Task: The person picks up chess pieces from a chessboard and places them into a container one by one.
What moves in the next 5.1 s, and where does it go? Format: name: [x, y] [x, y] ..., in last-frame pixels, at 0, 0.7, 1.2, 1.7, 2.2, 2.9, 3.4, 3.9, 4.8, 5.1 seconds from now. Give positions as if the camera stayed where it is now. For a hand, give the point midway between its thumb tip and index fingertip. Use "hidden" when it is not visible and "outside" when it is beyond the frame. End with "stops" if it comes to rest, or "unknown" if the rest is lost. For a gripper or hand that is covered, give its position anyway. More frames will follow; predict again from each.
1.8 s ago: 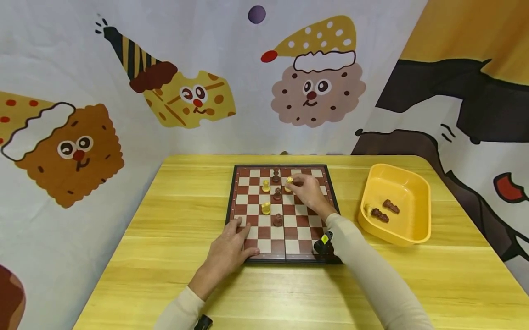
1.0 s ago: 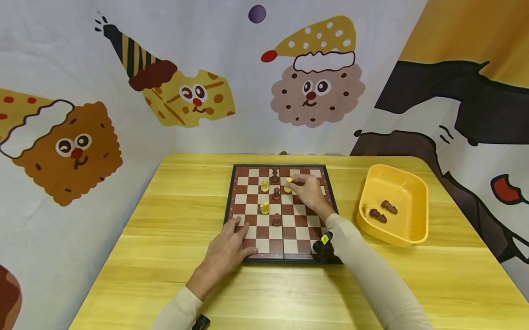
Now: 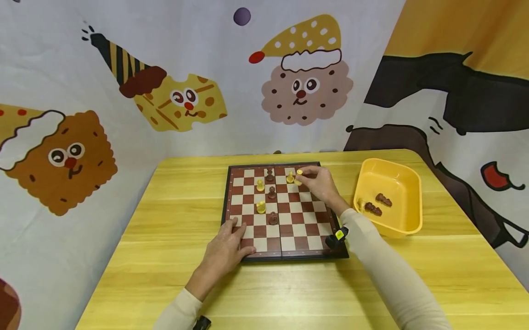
tall cream chess piece: [298, 177] [312, 175] [323, 175] [335, 174] [353, 177] [374, 180] [386, 181] stops
right hand: [299, 175] [312, 173] [324, 172] [335, 171] [353, 174] [376, 177] [389, 178] stops

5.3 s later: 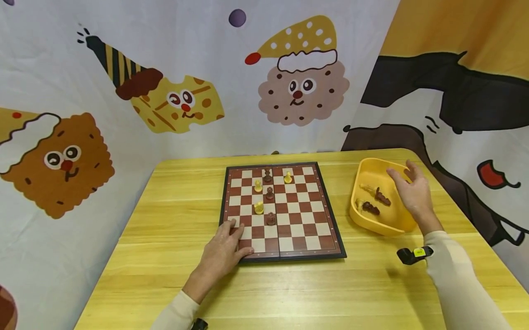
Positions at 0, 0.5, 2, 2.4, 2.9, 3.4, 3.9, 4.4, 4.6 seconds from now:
small cream chess pawn: [288, 177] [288, 177] [288, 177] [286, 178] [287, 176] [288, 176] [290, 171] [295, 173] [299, 173]
right hand: [401, 165] [391, 165] [305, 161] [288, 171] [288, 172] [289, 172] [291, 166] [297, 168] [300, 169]

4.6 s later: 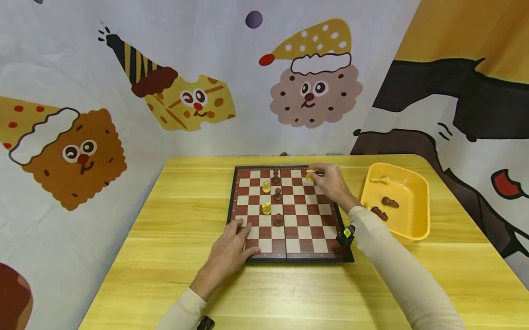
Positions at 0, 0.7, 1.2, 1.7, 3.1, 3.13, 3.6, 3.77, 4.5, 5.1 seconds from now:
small cream chess pawn: [309, 175] [318, 177] [324, 178] [327, 178] [344, 179] [343, 179] [346, 179] [353, 178] [366, 181] [393, 186]
right hand: [310, 171] [319, 173] [325, 173] [328, 174] [346, 175] [346, 175] [349, 175] [355, 174] [369, 176] [395, 181]

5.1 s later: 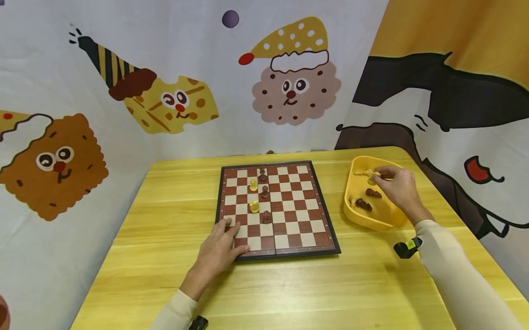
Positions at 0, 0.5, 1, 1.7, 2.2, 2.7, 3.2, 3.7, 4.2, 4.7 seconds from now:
small cream chess pawn: [374, 178] [375, 180] [378, 179] [353, 195] stops
right hand: [376, 173] [378, 176] [380, 176] [373, 172] [363, 174] [340, 176] [314, 187] [274, 209] [263, 216] [261, 217]

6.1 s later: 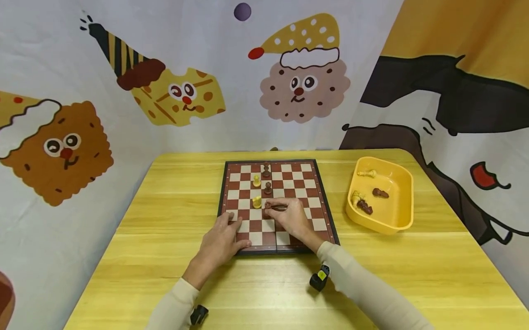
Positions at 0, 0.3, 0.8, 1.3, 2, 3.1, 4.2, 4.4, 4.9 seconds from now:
dark brown chess piece: [268, 209] [270, 206] [278, 201] [281, 200] [288, 198] [310, 194] [330, 190] [332, 190] [335, 190]
right hand: [267, 208] [269, 204] [277, 200] [280, 199] [286, 196] [311, 191] [332, 187] [334, 188] [336, 189]

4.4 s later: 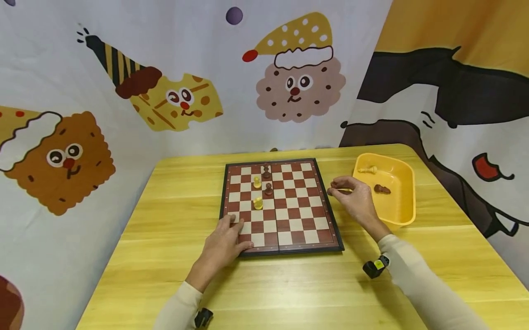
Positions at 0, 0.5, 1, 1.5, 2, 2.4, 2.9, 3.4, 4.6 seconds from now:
dark brown chess piece: [331, 189] [335, 189] [340, 186] [354, 184] [357, 186] [364, 184] [380, 180] [382, 180] [384, 175]
right hand: [334, 186] [336, 187] [342, 184] [355, 182] [359, 185] [368, 182] [383, 178] [384, 178] [386, 173]

